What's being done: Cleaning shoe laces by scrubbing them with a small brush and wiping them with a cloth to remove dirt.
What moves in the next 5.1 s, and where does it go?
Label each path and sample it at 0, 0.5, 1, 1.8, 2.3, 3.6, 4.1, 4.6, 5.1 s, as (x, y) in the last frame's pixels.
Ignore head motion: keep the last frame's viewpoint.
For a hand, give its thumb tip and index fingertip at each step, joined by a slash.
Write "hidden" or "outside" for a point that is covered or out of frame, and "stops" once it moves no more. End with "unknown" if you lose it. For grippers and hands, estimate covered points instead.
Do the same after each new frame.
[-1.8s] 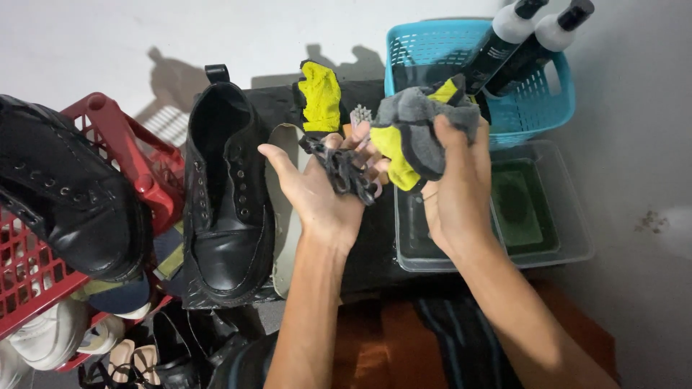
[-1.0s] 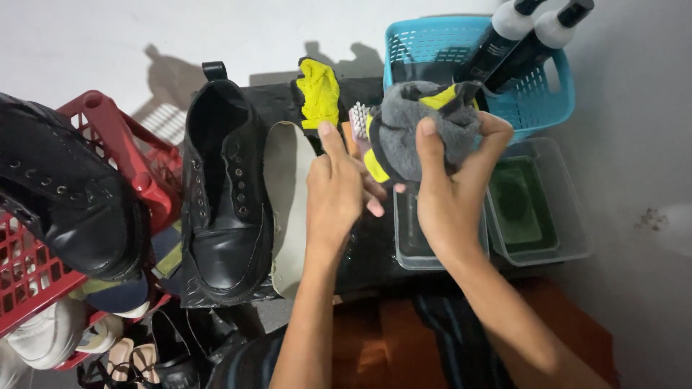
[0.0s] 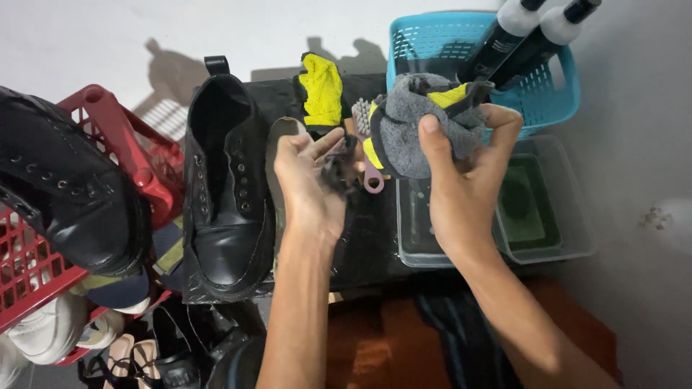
grey and yellow cloth: (422, 123) (424, 126) (430, 122) (436, 121) (424, 126) (445, 119) (414, 136) (421, 136) (410, 145)
bundle of dark shoelaces: (339, 166) (338, 140) (341, 166) (358, 141) (355, 163) (331, 154) (349, 176) (354, 170) (340, 166)
left hand: (308, 136)/(341, 130) (349, 146)/(349, 123) (315, 142)/(357, 124) (372, 165)/(380, 131) (395, 171)/(395, 169) (359, 138)/(342, 155) (316, 113)/(351, 167) (347, 134)/(372, 145) (304, 124)/(343, 152)
right hand: (418, 117)/(461, 114) (421, 120)/(462, 115) (430, 117)/(474, 114) (447, 124)/(480, 118) (435, 128)/(469, 122) (463, 123)/(497, 120) (422, 145)/(461, 131) (428, 142)/(467, 130) (417, 147)/(454, 131)

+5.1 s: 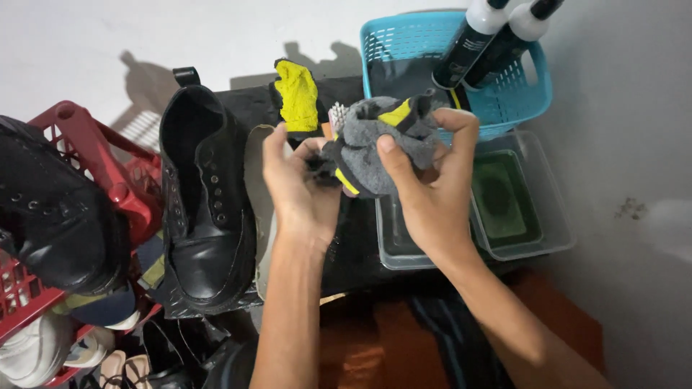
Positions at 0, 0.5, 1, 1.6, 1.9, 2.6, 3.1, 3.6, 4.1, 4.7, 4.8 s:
grey and yellow cloth: (384, 143) (367, 152) (364, 167) (355, 162) (364, 160) (345, 162) (399, 133) (417, 124) (403, 124) (403, 133) (405, 131)
bundle of dark shoelaces: (320, 168) (311, 173) hidden hidden hidden hidden hidden (378, 168) (348, 137) stops
left hand: (281, 127)/(322, 153) (317, 142)/(314, 139) (297, 129)/(339, 138) (311, 131)/(344, 123) (301, 131)/(324, 134) (278, 128)/(338, 125) (352, 112)/(383, 139) (404, 180)/(386, 132) (349, 149)/(340, 117) (364, 148)/(354, 112) (368, 152)/(359, 117)
right hand: (389, 145)/(426, 127) (367, 153)/(406, 134) (362, 178)/(405, 148) (346, 181)/(361, 130) (367, 145)/(368, 142) (322, 194)/(343, 120) (369, 173)/(394, 115) (378, 135)/(427, 105) (396, 127)/(411, 103) (429, 119)/(408, 115) (435, 117)/(409, 112)

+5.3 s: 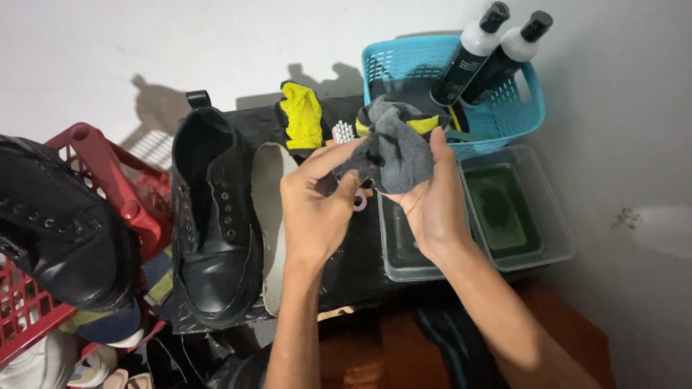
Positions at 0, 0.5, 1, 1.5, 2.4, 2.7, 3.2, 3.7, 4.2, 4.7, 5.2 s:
grey and yellow cloth: (398, 145) (385, 150) (389, 149) (370, 168) (370, 161) (360, 179) (338, 190) (341, 193) (344, 189) (355, 204) (361, 192)
bundle of dark shoelaces: (355, 166) (330, 153) (344, 176) (336, 186) hidden hidden hidden hidden hidden hidden hidden
left hand: (360, 172)/(367, 138) (347, 168)/(326, 128) (340, 162)/(363, 157) (336, 159)/(348, 149) (351, 158)/(359, 164) (325, 146)/(346, 166) (315, 163)/(323, 176) (317, 177)/(318, 153) (317, 163)/(329, 160) (307, 160)/(320, 172) (309, 146)/(343, 151)
right hand: (441, 130)/(401, 121) (425, 133)/(393, 132) (431, 128)/(397, 131) (414, 137)/(386, 135) (359, 162)/(372, 129) (341, 182)/(354, 137) (317, 198)/(326, 156) (317, 207)/(331, 159) (314, 199)/(337, 155) (331, 205)/(343, 188) (334, 187)/(347, 169)

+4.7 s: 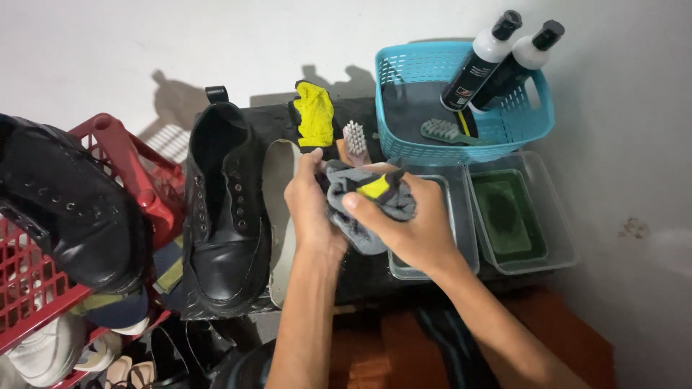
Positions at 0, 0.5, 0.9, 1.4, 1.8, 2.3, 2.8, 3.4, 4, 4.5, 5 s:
grey and yellow cloth: (368, 199) (374, 187) (412, 151) (363, 187) (393, 157) (384, 161) (403, 151) (427, 138) (435, 133) (419, 139) (414, 139)
bundle of dark shoelaces: hidden hidden (348, 186) (346, 188) (345, 189) (355, 191) (377, 189) (388, 163) (357, 154) stops
left hand: (320, 156)/(333, 168) (325, 142)/(357, 149) (319, 149)/(365, 156) (334, 145)/(356, 154) (331, 145)/(360, 153) (335, 138)/(371, 144) (361, 152)/(396, 165) (408, 184)/(394, 136) (368, 159)/(362, 131) (376, 169)/(397, 122) (380, 160)/(362, 141)
right hand: (345, 198)/(357, 183) (347, 182)/(360, 165) (412, 139)/(417, 137) (400, 157)/(367, 156) (383, 167)/(391, 138) (367, 176)/(396, 137) (392, 152)/(425, 116) (410, 140)/(445, 104) (414, 129)/(462, 114) (401, 140)/(429, 109) (386, 144)/(422, 109)

